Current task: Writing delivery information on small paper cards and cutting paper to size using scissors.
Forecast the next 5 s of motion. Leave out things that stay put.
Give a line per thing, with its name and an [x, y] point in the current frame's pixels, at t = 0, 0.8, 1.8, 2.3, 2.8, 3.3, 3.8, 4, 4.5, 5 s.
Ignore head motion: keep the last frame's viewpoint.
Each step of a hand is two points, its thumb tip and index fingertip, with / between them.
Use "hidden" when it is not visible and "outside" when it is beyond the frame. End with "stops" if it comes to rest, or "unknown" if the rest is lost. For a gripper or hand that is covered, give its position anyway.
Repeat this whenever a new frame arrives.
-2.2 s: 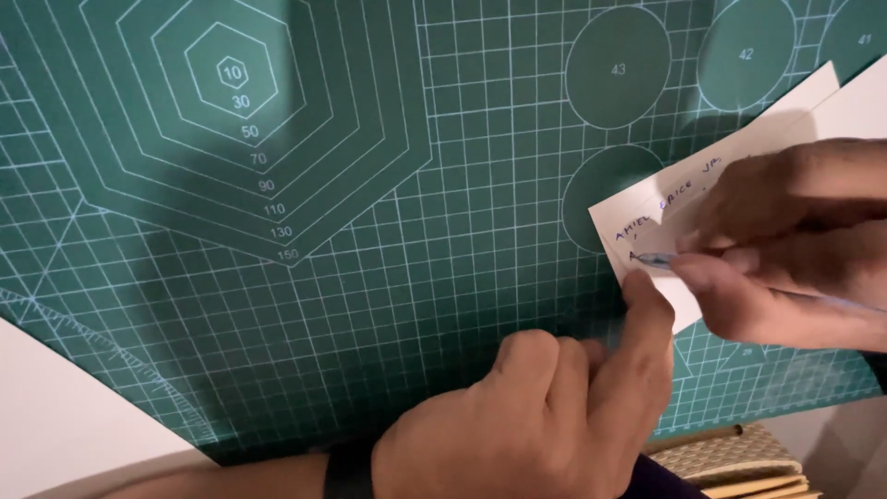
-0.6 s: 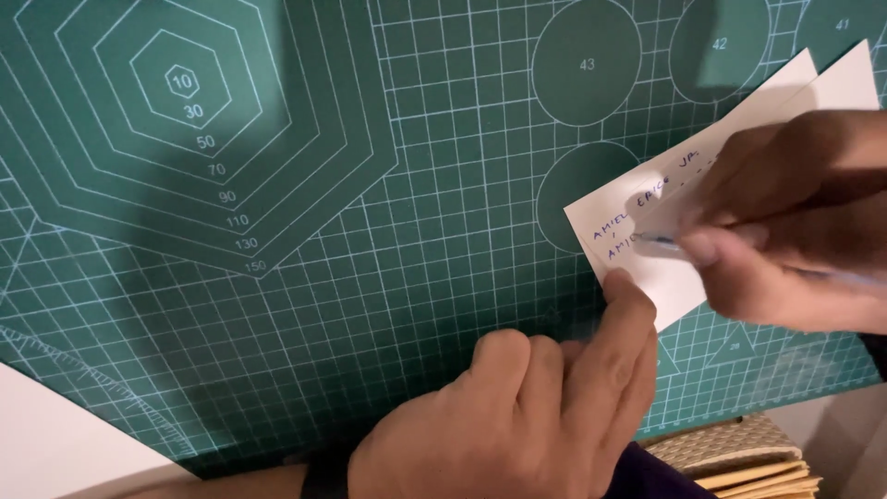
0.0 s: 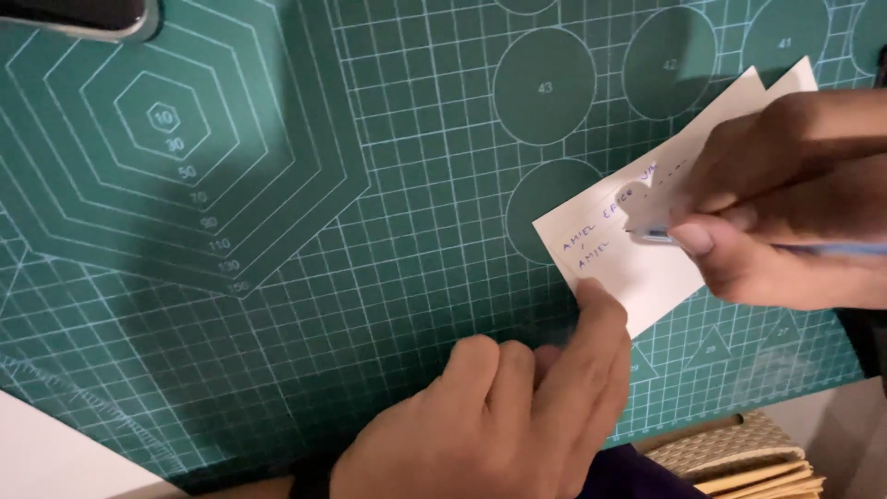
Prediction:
blue ballpoint pen: [787, 247] [788, 247] [802, 228] [818, 214] [842, 201] [844, 186] [867, 182] outside outside [812, 259]
white paper card with partial address: [721, 198] [721, 198] [721, 198] [721, 198] [721, 198] [721, 198] [727, 214] [716, 219] [748, 197] [756, 185]
white paper card with full address: [671, 158] [671, 158] [671, 158] [671, 158] [671, 158] [671, 158] [672, 188] [675, 183] [672, 170] [683, 164]
left hand: [566, 342]/[564, 327] [578, 338]/[570, 327] [577, 333]/[578, 322] [591, 341]/[580, 324] [603, 347]/[596, 320] [605, 344]/[594, 320] [611, 331]/[629, 334] [610, 312]/[595, 293] [606, 310]/[603, 281] [588, 330]/[612, 279]
right hand: [683, 241]/[688, 237] [683, 238]/[699, 232] [708, 210]/[720, 227] [725, 190]/[731, 233] [729, 191]/[739, 205] [750, 163]/[769, 192] [761, 180]/[771, 186] [819, 225]/[827, 210] outside/[786, 248] [703, 271]/[738, 266]

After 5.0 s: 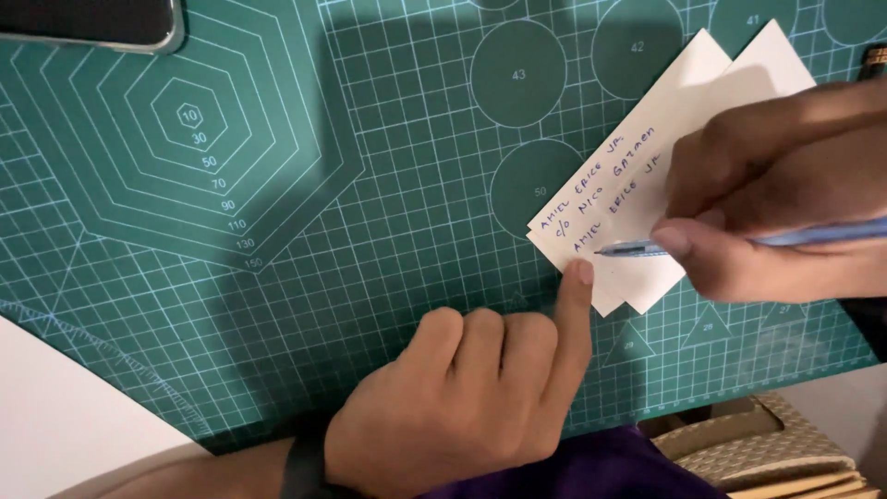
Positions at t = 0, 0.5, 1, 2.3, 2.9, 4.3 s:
blue ballpoint pen: [769, 237] [759, 246] [787, 175] [785, 222] [803, 212] [832, 196]
right hand: [668, 253]/[705, 248] [668, 235]/[725, 255] [726, 198]/[721, 183] [681, 218]/[734, 230] [700, 190]/[729, 213] [718, 181]/[759, 209]

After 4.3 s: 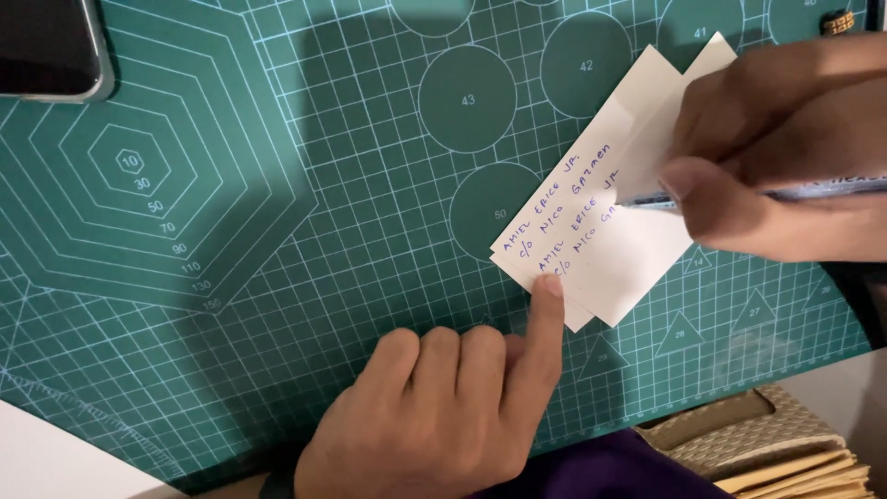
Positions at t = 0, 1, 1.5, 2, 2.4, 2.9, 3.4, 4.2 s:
blue ballpoint pen: [783, 191] [798, 176] [810, 145] [836, 208] [791, 260] [879, 264] [788, 277] [772, 284]
white paper card with partial address: [665, 180] [665, 180] [665, 180] [672, 171] [703, 194] [696, 176] stops
left hand: [526, 327]/[547, 277] [529, 329]/[548, 274] [523, 326]/[543, 275] [516, 322]/[541, 276] [535, 315]/[546, 282] [538, 327]/[576, 280] [533, 324]/[566, 275] [543, 315]/[571, 275]
right hand: [672, 181]/[717, 206] [687, 152]/[704, 188] [715, 107]/[757, 154] [783, 251]/[713, 181] [683, 272]/[676, 209] [713, 261]/[755, 244] [636, 289]/[695, 272] [644, 285]/[708, 272]

